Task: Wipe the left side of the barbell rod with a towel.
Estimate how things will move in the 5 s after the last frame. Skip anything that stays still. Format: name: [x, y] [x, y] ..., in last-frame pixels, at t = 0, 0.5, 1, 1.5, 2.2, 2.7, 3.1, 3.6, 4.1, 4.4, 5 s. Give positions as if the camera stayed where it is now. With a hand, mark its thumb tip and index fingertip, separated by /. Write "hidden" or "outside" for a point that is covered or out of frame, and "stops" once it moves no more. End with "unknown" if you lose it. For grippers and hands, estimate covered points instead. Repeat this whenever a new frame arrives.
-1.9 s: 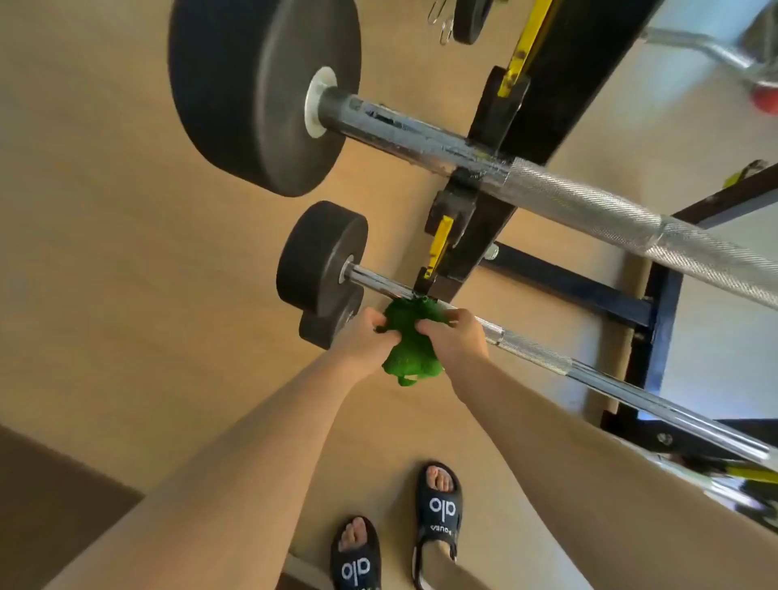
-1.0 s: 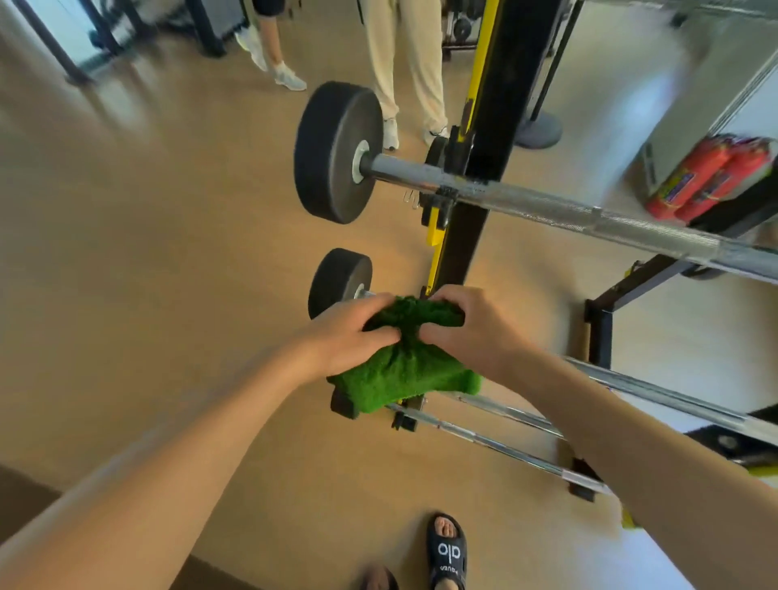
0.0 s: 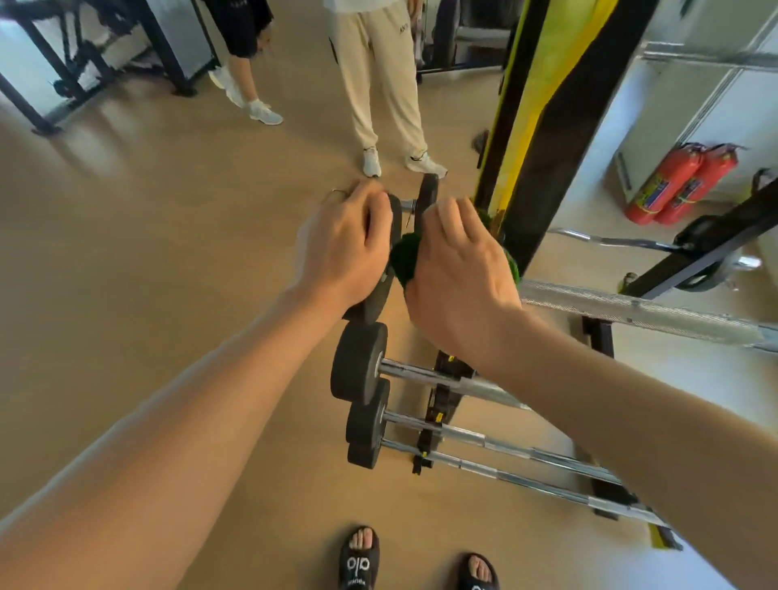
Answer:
green towel: [450, 249] [438, 291] [445, 256] [454, 265] [456, 263] [445, 261] [445, 259] [449, 257] [635, 234] [536, 277] [515, 288]
left hand: [374, 188]/[381, 202] [355, 191]/[380, 194] [359, 189]/[384, 187] [361, 195]/[384, 193] [362, 197]/[383, 195] [364, 194]/[382, 195] [365, 196]/[382, 196] [367, 196]/[386, 194] [373, 195]/[385, 199] [378, 195]/[383, 200] [387, 195]/[380, 203]
right hand: [408, 273]/[432, 250] [405, 248]/[407, 254] [404, 314]/[418, 238] [404, 286]/[407, 254] [406, 292]/[408, 249] [413, 282]/[417, 243] [408, 283]/[407, 245] [422, 298]/[431, 247] [612, 264]/[603, 243] [474, 287]/[478, 272] [537, 320]/[506, 286]

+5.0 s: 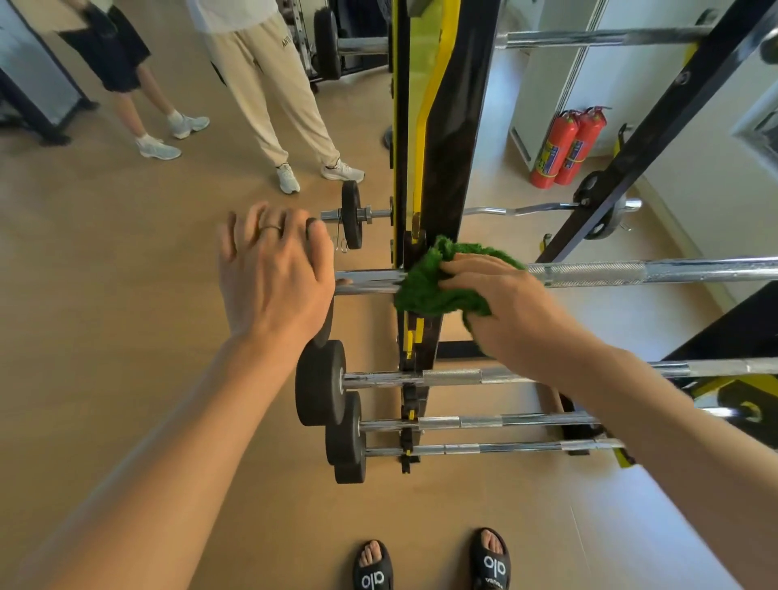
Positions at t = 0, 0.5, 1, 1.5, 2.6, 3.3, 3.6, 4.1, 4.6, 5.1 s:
green towel: [447, 280] [470, 274] [479, 269] [471, 283] [470, 269] [492, 271] [552, 268] [540, 273] [545, 277] [510, 272]
left hand: [307, 221]/[302, 228] [402, 199]/[419, 211] [404, 219]/[414, 229] [405, 223]/[412, 235] [403, 226]/[409, 236] [405, 226]/[412, 243] [407, 225]/[417, 243] [431, 236]/[409, 227] [519, 271]/[515, 235] [549, 273]/[535, 258]
right hand: [473, 304]/[439, 279] [452, 312]/[433, 268] [453, 288]/[437, 256] [440, 274]/[446, 269] [460, 284]/[455, 269] [462, 283]/[457, 263] [541, 280]/[547, 269] [545, 285]/[542, 264] [501, 310]/[487, 249] [596, 274]/[613, 272]

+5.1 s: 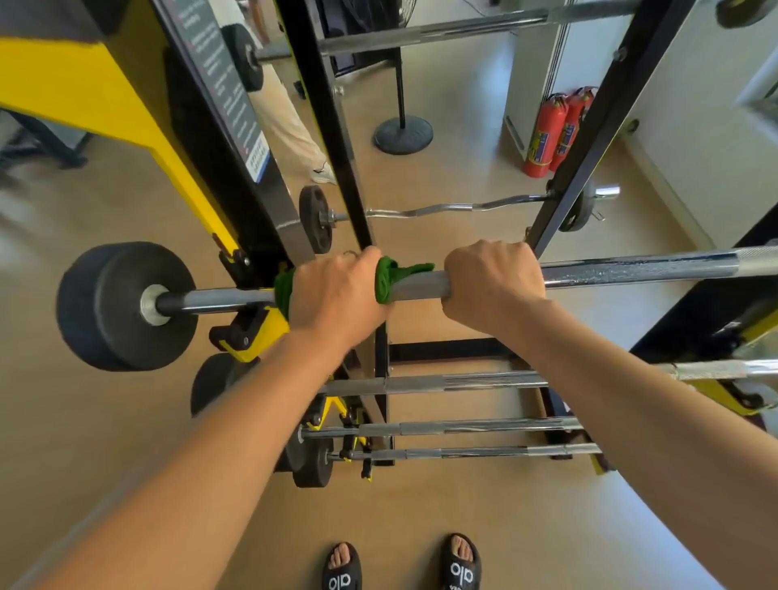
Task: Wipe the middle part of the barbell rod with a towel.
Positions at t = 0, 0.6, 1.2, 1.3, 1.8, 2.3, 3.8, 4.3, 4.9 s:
green towel: [346, 286] [367, 284] [324, 287] [346, 298] [386, 297] [486, 275] [587, 266] [613, 294] [667, 292]
left hand: [393, 285]/[374, 270] [392, 303]/[379, 288] [347, 307]/[346, 282] [347, 328]/[352, 299] [401, 322]/[398, 292] [535, 279]/[539, 262] [650, 276]/[650, 232] [649, 309]/[624, 284] [716, 308]/[681, 290]
right hand: [445, 283]/[459, 281] [448, 283]/[461, 282] [449, 284]/[459, 280] [447, 286]/[458, 280] [449, 281]/[460, 281] [601, 284]/[593, 254] [662, 263]/[696, 267] [723, 269]/[719, 246] [735, 259]/[733, 261]

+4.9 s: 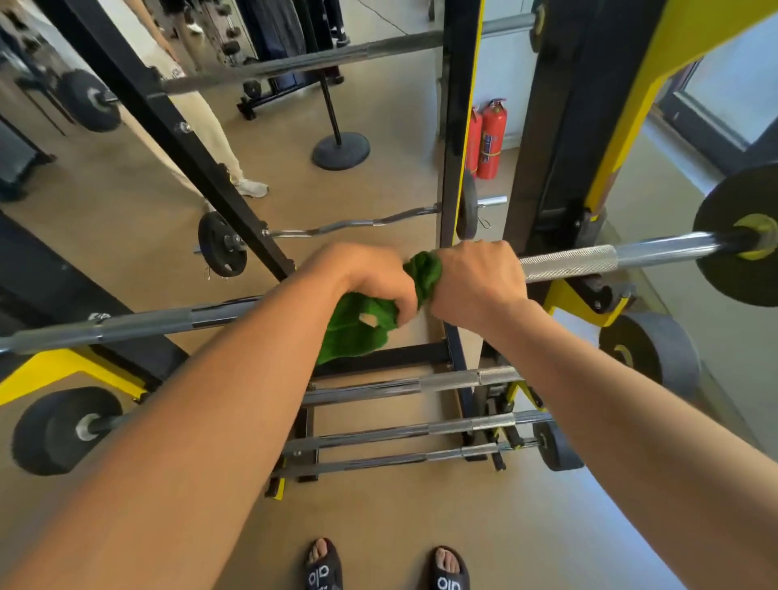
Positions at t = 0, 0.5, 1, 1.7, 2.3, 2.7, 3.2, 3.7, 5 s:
green towel: [371, 314] [306, 298] [267, 302] [296, 298] [381, 311] [396, 287] [454, 280] [463, 279] [496, 276]
left hand: [405, 327]/[393, 311] [327, 304]/[320, 287] [290, 314]/[284, 274] [331, 302]/[329, 274] [411, 324]/[398, 308] [436, 286]/[436, 267] [486, 278]/[484, 247] [496, 284]/[492, 257] [531, 289]/[494, 258]
right hand: [437, 279]/[441, 281] [443, 285]/[449, 281] [360, 296]/[361, 294] [365, 293]/[367, 289] [452, 288]/[453, 283] [488, 292]/[464, 253] [578, 236]/[584, 241] [629, 238]/[636, 252] [633, 237]/[634, 250]

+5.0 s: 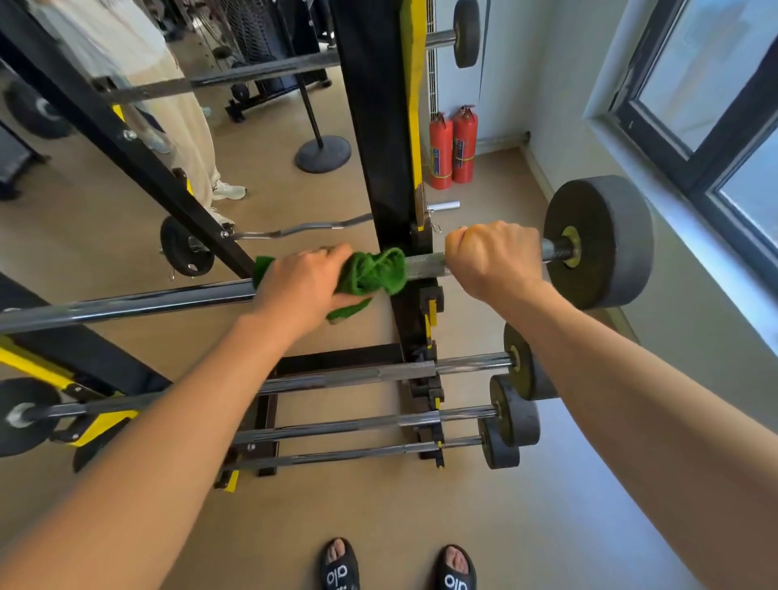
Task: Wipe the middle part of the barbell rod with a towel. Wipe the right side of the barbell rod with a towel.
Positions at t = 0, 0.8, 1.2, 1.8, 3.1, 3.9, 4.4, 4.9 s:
green towel: [346, 279] [343, 285] [354, 283] [370, 280] [385, 278] [480, 202] [569, 120] [498, 267]
left hand: [376, 291]/[349, 263] [383, 301]/[358, 258] [410, 289]/[374, 273] [405, 313]/[387, 254] [406, 284]/[397, 268] [500, 196]/[476, 180] [533, 136]/[523, 119] [467, 297]/[480, 250]
right hand: [472, 245]/[471, 256] [471, 246]/[470, 253] [474, 247]/[469, 255] [474, 238]/[466, 244] [471, 231]/[476, 257] [565, 114]/[508, 163] outside/[602, 15] [500, 222]/[493, 234]

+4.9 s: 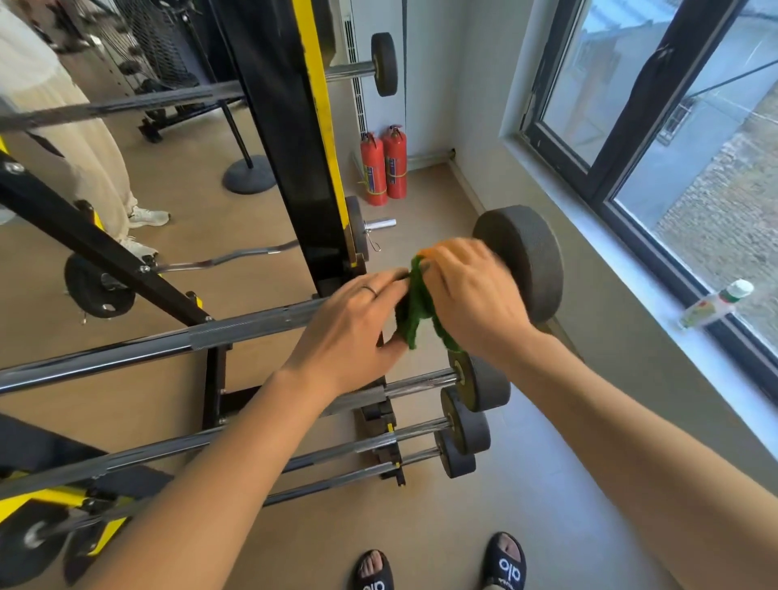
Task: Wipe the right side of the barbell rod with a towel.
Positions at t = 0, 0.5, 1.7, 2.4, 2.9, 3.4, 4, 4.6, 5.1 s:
green towel: [432, 298] [433, 306] [433, 308] [426, 288] [443, 290] [447, 288] [438, 291] [448, 290] [425, 301]
left hand: [406, 329]/[414, 281] [375, 284]/[378, 293] [373, 290]/[377, 285] [361, 293]/[360, 291] [363, 293]/[366, 292] [367, 293]/[371, 274] stops
right hand: [429, 257]/[424, 266] [398, 246]/[412, 269] [411, 256]/[420, 272] [434, 283]/[431, 264] [383, 300]/[387, 286] [377, 286]/[387, 291] [450, 289]/[439, 279] [396, 294]/[400, 290] [430, 298]/[432, 284]

